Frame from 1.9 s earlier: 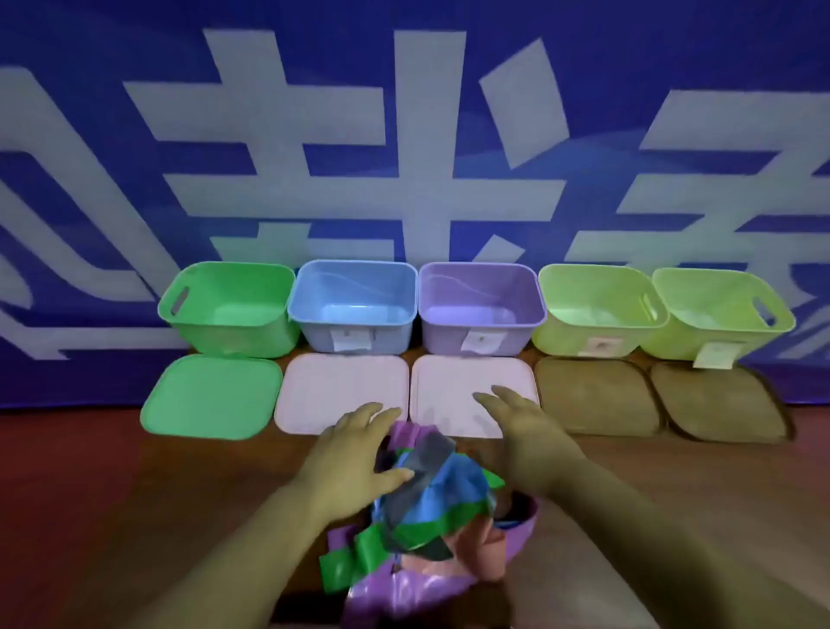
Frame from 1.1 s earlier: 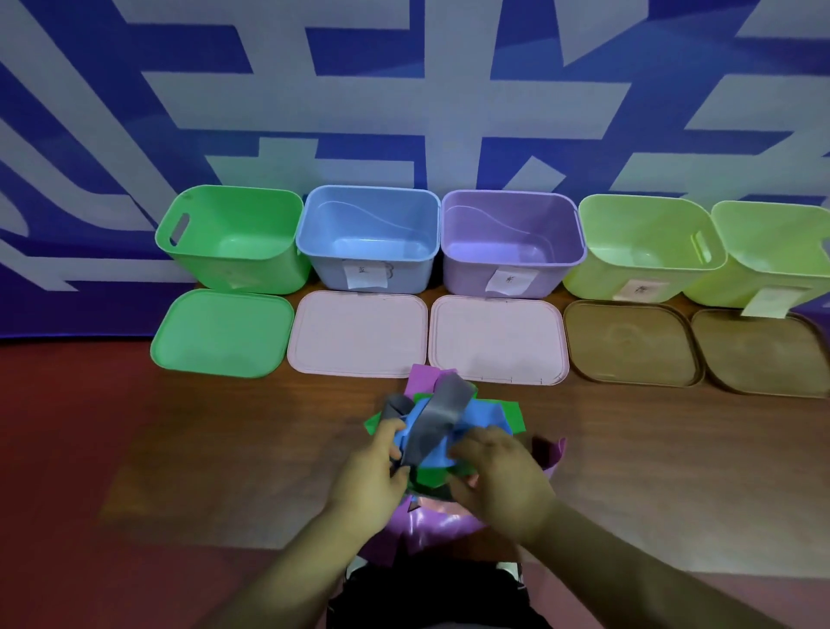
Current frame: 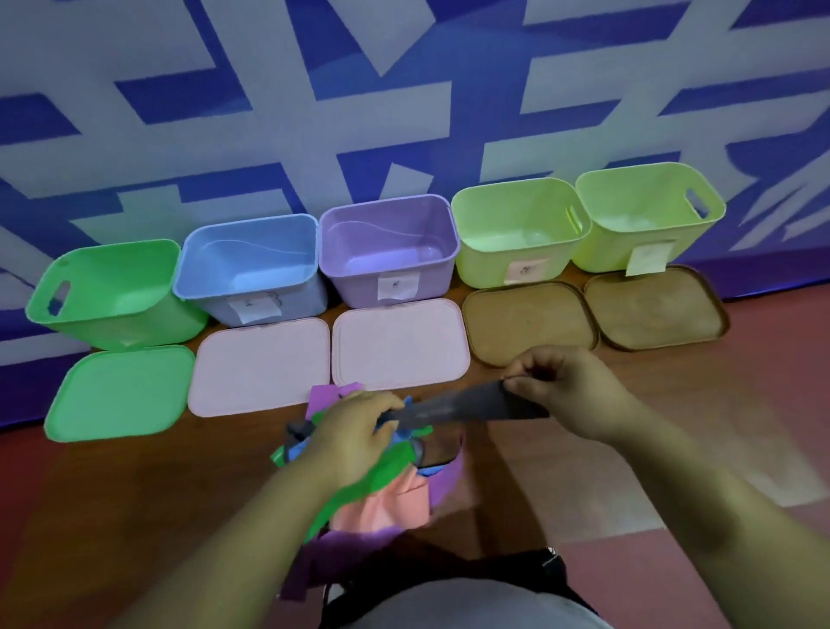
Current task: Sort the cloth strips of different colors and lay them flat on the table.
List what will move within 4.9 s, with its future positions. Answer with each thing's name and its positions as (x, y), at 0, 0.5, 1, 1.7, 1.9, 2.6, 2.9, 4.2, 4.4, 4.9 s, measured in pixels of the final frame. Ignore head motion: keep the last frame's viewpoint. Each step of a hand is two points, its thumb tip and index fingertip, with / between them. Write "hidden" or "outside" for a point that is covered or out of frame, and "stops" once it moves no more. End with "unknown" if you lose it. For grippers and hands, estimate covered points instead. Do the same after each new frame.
gray cloth strip: (464, 406) (563, 407) (596, 431) (644, 417) stops
blue cloth strip: (306, 445) (306, 445) (306, 445) (306, 445) (306, 445) (304, 450) (312, 442) (53, 504) (74, 488) (116, 466)
left hand: (393, 426)/(404, 412) (553, 403)/(564, 386) (579, 412)/(583, 384) (432, 458)/(406, 432) (367, 472)/(350, 447) (297, 483)/(301, 456) (281, 479)/(287, 458) (7, 522)/(2, 512) (24, 499)/(26, 487) (51, 492)/(53, 461)
right hand: (512, 386)/(511, 388) (661, 356)/(656, 351) (704, 381)/(688, 362) (526, 426)/(507, 399) (463, 437)/(449, 420) (409, 448)/(404, 425) (416, 441)/(424, 434) (179, 457)/(159, 458) (175, 455)/(164, 448) (181, 446)/(187, 433)

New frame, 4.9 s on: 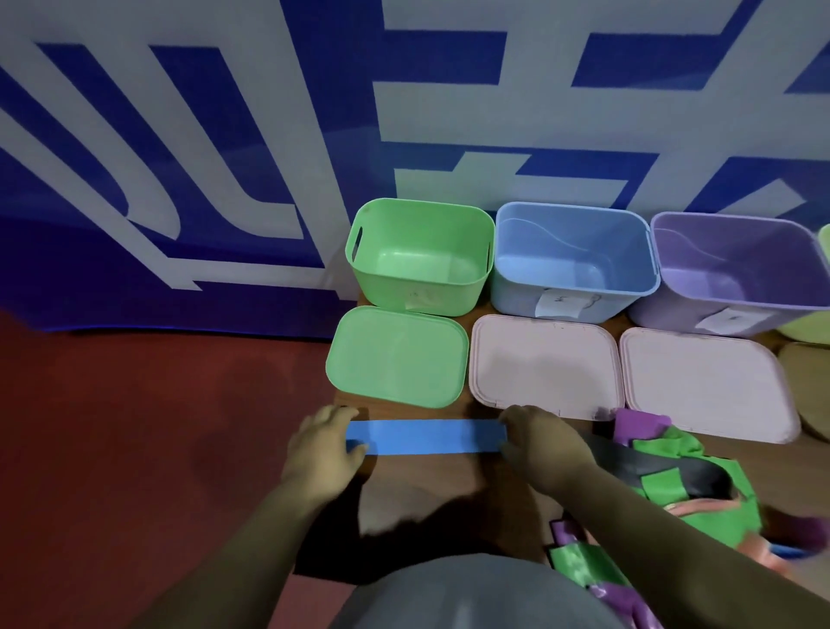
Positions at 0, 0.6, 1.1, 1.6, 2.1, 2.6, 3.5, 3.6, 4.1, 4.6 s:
green cloth strip: (723, 539) (723, 539) (670, 551) (679, 558) (611, 550) (462, 526) (432, 533) (427, 530) (398, 523) (398, 523)
left hand: (362, 445)/(355, 412) (588, 508)/(575, 457) (638, 581)/(618, 527) (639, 590)/(626, 562) (576, 549)/(582, 533) (396, 538)/(403, 525) (373, 524)/(381, 492) (403, 521)/(407, 489) (611, 488)/(602, 445) (700, 455)/(695, 422)
right hand: (506, 441)/(501, 426) (713, 522)/(698, 481) (756, 554)/(721, 523) (755, 551)/(718, 515) (662, 548)/(625, 501) (539, 539)/(522, 498) (541, 531)/(531, 505) (563, 534)/(551, 506) (728, 501)/(717, 478) (774, 471)/(745, 450)

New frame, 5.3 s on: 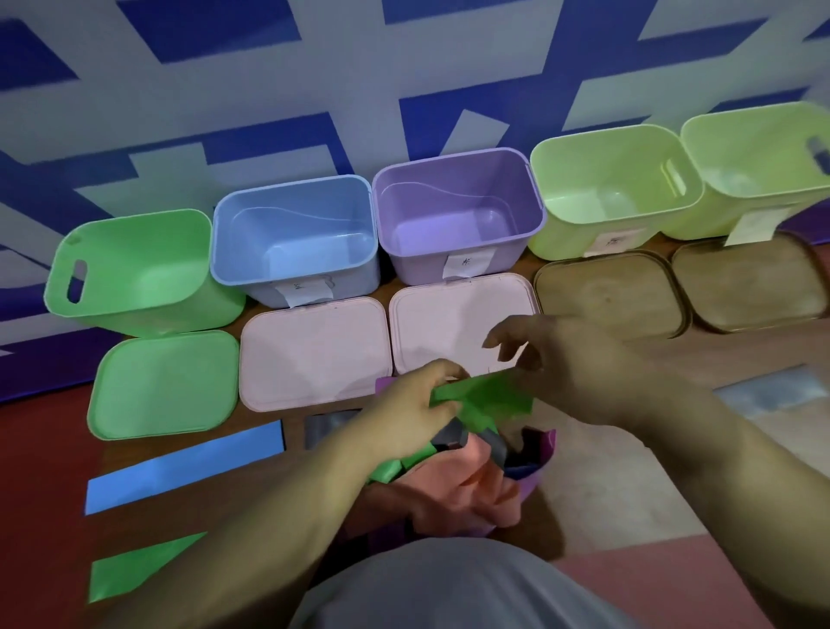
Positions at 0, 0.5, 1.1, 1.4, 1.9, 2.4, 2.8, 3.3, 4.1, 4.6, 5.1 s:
green cloth strip: (482, 397) (380, 402) (189, 542) (166, 585) (185, 571) (159, 580) stops
green cloth strip: (406, 460) (406, 460) (406, 460) (406, 460) (406, 460) (406, 460) (412, 444) (425, 440) (310, 442) (186, 498) (176, 564)
left hand: (459, 402)/(469, 375) (343, 428)/(353, 408) (128, 567)/(132, 534) (113, 590)/(120, 558) (180, 568)/(194, 511) (320, 506)/(325, 458) (403, 454)/(400, 415) (405, 440)/(415, 415) (262, 440)/(266, 416) (78, 501)/(77, 488) (82, 572)/(101, 540)
right hand: (511, 376)/(488, 351) (423, 377)/(405, 367) (254, 507)/(235, 506) (236, 556)/(220, 575) (282, 541)/(277, 518) (401, 487)/(398, 458) (438, 464)/(430, 437) (455, 444)/(445, 420) (338, 467)/(327, 423) (278, 512)/(256, 496) (242, 550)/(239, 536)

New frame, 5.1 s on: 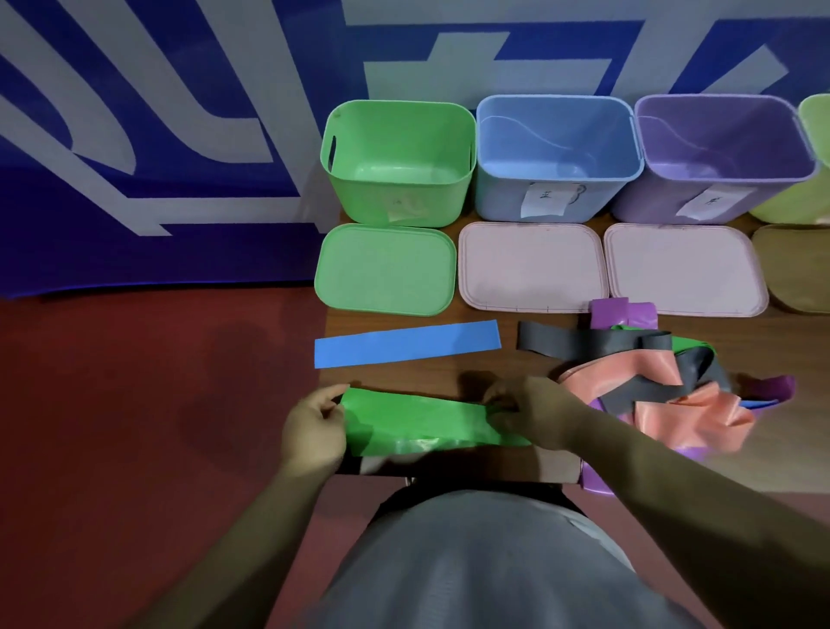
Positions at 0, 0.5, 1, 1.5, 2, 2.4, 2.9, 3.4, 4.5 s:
green cloth strip: (425, 419) (439, 424) (405, 423) stops
salmon pink cloth strip: (619, 370) (619, 370) (576, 380) (588, 381) (597, 378) (596, 359) (619, 399) (760, 392) outside
left hand: (336, 410)/(350, 388) (391, 403)/(390, 381) (550, 388)/(547, 358) (594, 389)/(595, 361) (582, 389)/(597, 370) (559, 374)/(590, 351) (575, 410)/(596, 388) (720, 335)/(744, 327) (736, 372)/(717, 341)
right hand: (496, 417)/(484, 407) (530, 403)/(517, 387) (665, 386)/(659, 367) (675, 356)/(674, 348) (688, 360)/(689, 344) (708, 347)/(706, 320) (778, 381)/(770, 345) outside outside/(828, 391)

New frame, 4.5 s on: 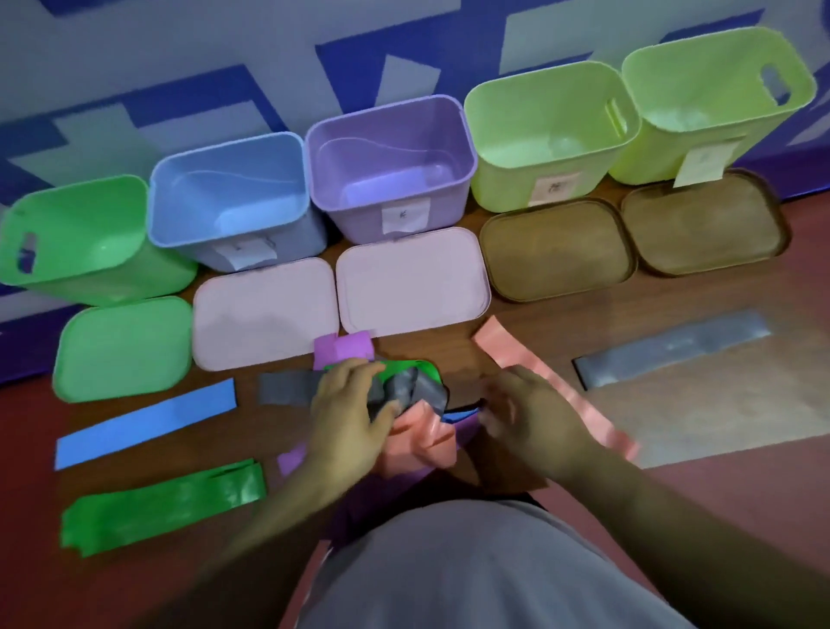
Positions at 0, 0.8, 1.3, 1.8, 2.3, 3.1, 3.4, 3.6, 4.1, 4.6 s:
salmon pink cloth strip: (418, 444) (414, 451) (421, 418) (431, 390) (443, 373) (554, 390) (550, 386) (562, 397) stops
purple cloth strip: (396, 486) (396, 486) (396, 486) (396, 486) (396, 486) (396, 486) (396, 486) (396, 486) (396, 486) (461, 438)
left hand: (393, 403)/(383, 371) (380, 460)/(381, 448) (373, 425)/(362, 424) (356, 374)/(351, 360) (367, 340)/(362, 327) (483, 329)/(482, 310) (461, 346)/(455, 320) (435, 369)/(431, 341) (429, 434)/(428, 403) (438, 442)/(442, 434)
right hand: (490, 420)/(485, 401) (446, 458)/(446, 444) (479, 395)/(469, 383) (501, 403)/(490, 381) (528, 401)/(510, 387) (600, 418)/(589, 396) (579, 407)/(571, 387) (537, 394)/(544, 372) (503, 406)/(474, 386) (492, 401)/(468, 387)

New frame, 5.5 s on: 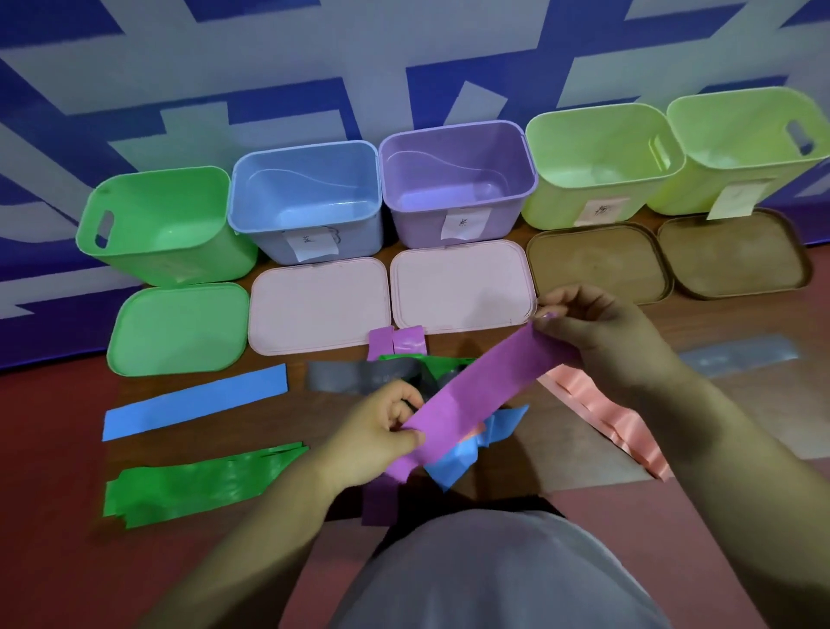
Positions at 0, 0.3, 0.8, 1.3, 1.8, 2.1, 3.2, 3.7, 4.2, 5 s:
purple cloth strip: (477, 393) (482, 404) (586, 358) (752, 412) (766, 410) (747, 413) stops
gray cloth strip: (466, 399) (466, 399) (466, 399) (466, 399) (466, 399) (466, 399) (431, 413) (420, 406) (488, 387) (616, 364)
left hand: (417, 436)/(422, 415) (408, 425)/(413, 411) (518, 364)/(530, 358) (702, 404)/(722, 400) (733, 407)/(726, 383) (669, 392)/(663, 362) (400, 466)/(384, 431) (378, 465)/(369, 428) (465, 403)/(461, 350) (525, 400)/(533, 383)
right hand: (538, 321)/(539, 305) (566, 348)/(568, 340) (674, 354)/(671, 344) (820, 388)/(825, 390) outside/(821, 375) (762, 407)/(742, 376) (467, 425)/(452, 400) (449, 421)/(446, 420) (529, 381)/(523, 370) (719, 324)/(717, 310)

